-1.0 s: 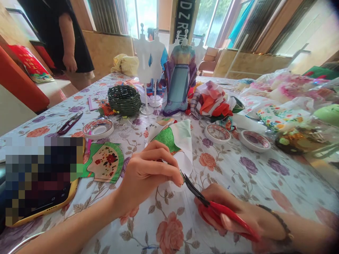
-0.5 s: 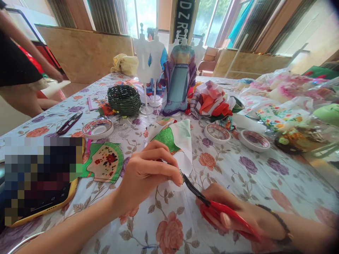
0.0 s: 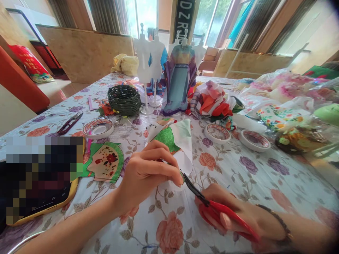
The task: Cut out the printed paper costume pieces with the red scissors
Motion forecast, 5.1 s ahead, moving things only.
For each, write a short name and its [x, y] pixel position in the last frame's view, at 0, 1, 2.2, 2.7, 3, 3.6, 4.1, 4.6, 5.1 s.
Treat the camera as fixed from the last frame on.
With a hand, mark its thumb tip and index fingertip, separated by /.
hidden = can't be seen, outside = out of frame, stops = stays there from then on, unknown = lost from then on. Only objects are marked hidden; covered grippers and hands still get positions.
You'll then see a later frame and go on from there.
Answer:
left hand: [181, 170]/[181, 187] [182, 172]/[182, 190] [183, 172]/[183, 188] [187, 175]/[177, 175] [186, 173]/[186, 172] [182, 168]/[180, 176] [181, 167]/[180, 176] [180, 168]/[180, 178] [177, 167]/[178, 176]
right hand: [216, 221]/[223, 226] [219, 220]/[227, 225] [222, 216]/[225, 226] [223, 213]/[223, 226] [219, 212]/[218, 221] [221, 216]/[222, 222] [220, 216]/[225, 223] [222, 215]/[228, 223] [216, 212]/[225, 224]

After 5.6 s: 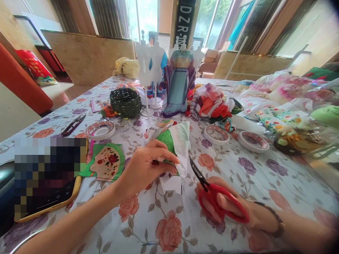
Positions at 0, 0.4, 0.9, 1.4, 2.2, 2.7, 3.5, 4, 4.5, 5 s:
red-handled scissors: [213, 193] [211, 171] [210, 169] [210, 158] [216, 161] [214, 162] [212, 164] [214, 163] [219, 166] [225, 162]
white sheet with green printed costume pieces: [174, 150] [175, 158] [172, 160] [175, 155] [173, 152] [177, 151] [177, 155] stops
left hand: [173, 167]/[179, 166] [177, 174]/[177, 170] [163, 172]/[168, 166] [172, 160]/[173, 162] [162, 144]/[164, 148] [178, 166]/[182, 165] [172, 152]/[176, 150] [174, 158]/[181, 157] [177, 167]/[184, 156] [174, 158]/[179, 159]
right hand: [215, 196]/[219, 217] [193, 178]/[201, 188] [190, 180]/[200, 169] [190, 168]/[199, 160] [191, 169]/[201, 165] unknown

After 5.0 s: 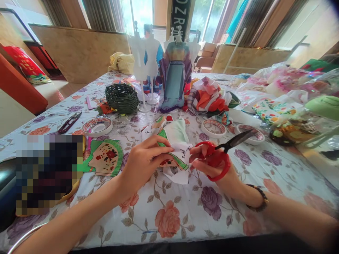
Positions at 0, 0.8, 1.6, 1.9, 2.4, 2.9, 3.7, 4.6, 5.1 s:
red-handled scissors: [220, 153] [207, 177] [209, 179] [208, 178] [208, 178] [208, 179] [208, 182] [207, 186] [209, 190]
white sheet with green printed costume pieces: [175, 150] [171, 148] [172, 147] [173, 147] [173, 144] [171, 143] stops
left hand: [171, 151]/[176, 152] [160, 145]/[169, 146] [163, 146]/[172, 147] [164, 147]/[173, 149] [167, 151]/[176, 150] [174, 155]/[179, 155] [176, 159]/[182, 162] [179, 169]/[181, 172] [181, 167]/[178, 174]
right hand: [192, 161]/[205, 159] [195, 188]/[218, 184] [198, 188]/[223, 198] [196, 184]/[223, 197] [193, 182]/[224, 198] [194, 185]/[220, 199] [198, 187]/[222, 204] [196, 193]/[221, 204] [196, 197]/[213, 207]

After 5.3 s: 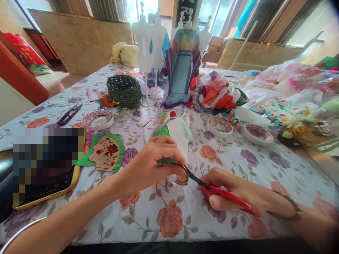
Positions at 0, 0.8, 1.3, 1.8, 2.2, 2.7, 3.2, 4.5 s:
right hand: [203, 200]/[217, 208] [202, 199]/[227, 211] [205, 199]/[228, 211] [205, 202]/[230, 209] [203, 199]/[227, 209] [203, 200]/[226, 212] [204, 201]/[226, 208] [202, 201]/[230, 207]

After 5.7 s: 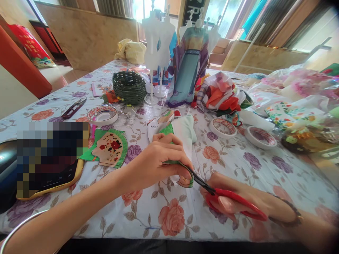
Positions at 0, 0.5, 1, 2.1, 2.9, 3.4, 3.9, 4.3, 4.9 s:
left hand: [191, 172]/[190, 175] [190, 170]/[187, 170] [191, 173]/[189, 175] [190, 173]/[188, 176] [192, 177]/[189, 178] [194, 184]/[192, 181] [197, 189]/[196, 183] [197, 191]/[195, 184] [195, 190]/[191, 183]
right hand: [208, 199]/[232, 210] [211, 200]/[235, 214] [212, 202]/[229, 214] [209, 201]/[234, 210] [210, 201]/[231, 210] [217, 203]/[232, 213] [213, 209]/[234, 210] [212, 209]/[232, 210] [208, 208]/[233, 214]

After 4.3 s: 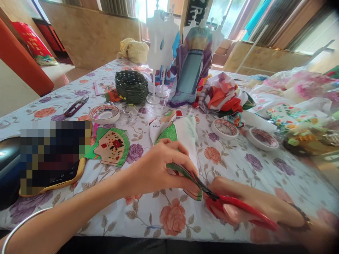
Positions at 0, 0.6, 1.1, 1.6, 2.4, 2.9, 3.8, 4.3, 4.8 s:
left hand: [199, 191]/[197, 184] [197, 190]/[193, 183] [193, 183]/[192, 182] [194, 185]/[191, 184] [193, 185]/[191, 184] [194, 186]/[190, 184] [194, 185]/[190, 183] stops
right hand: [215, 209]/[234, 211] [211, 208]/[235, 215] [212, 208]/[236, 211] [212, 209]/[238, 213] [212, 210]/[234, 214] [216, 210]/[239, 218] [216, 209]/[234, 220] [215, 211]/[235, 218] [210, 213]/[236, 214]

